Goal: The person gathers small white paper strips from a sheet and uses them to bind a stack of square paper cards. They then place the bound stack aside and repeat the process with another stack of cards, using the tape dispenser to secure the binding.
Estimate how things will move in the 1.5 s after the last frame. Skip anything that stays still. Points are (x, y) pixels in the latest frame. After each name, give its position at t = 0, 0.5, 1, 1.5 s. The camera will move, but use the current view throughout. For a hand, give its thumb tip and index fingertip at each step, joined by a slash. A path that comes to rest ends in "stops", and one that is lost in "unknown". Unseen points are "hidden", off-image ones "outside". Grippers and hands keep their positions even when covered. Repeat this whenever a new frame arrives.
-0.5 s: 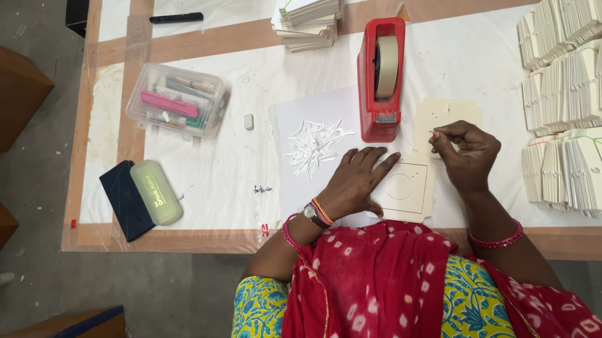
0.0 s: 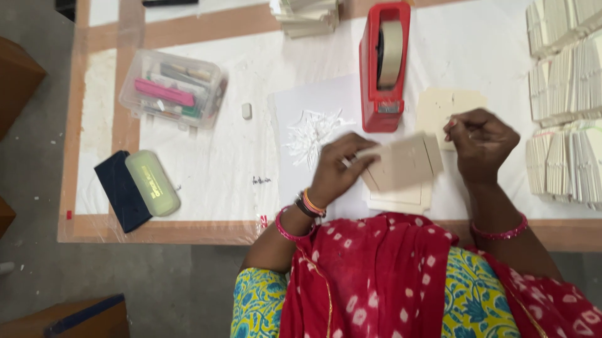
cream square card with printed circle: (403, 163) (393, 134) (375, 126) (381, 136)
small white paper strip: (450, 121) (406, 144) (388, 129) (386, 140)
left hand: (374, 158)/(376, 147) (379, 151)/(381, 134) (370, 149)/(369, 120) (380, 156)/(379, 124)
right hand: (453, 120)/(452, 121) (412, 143)/(411, 142) (391, 131)/(391, 130) (390, 138)/(391, 137)

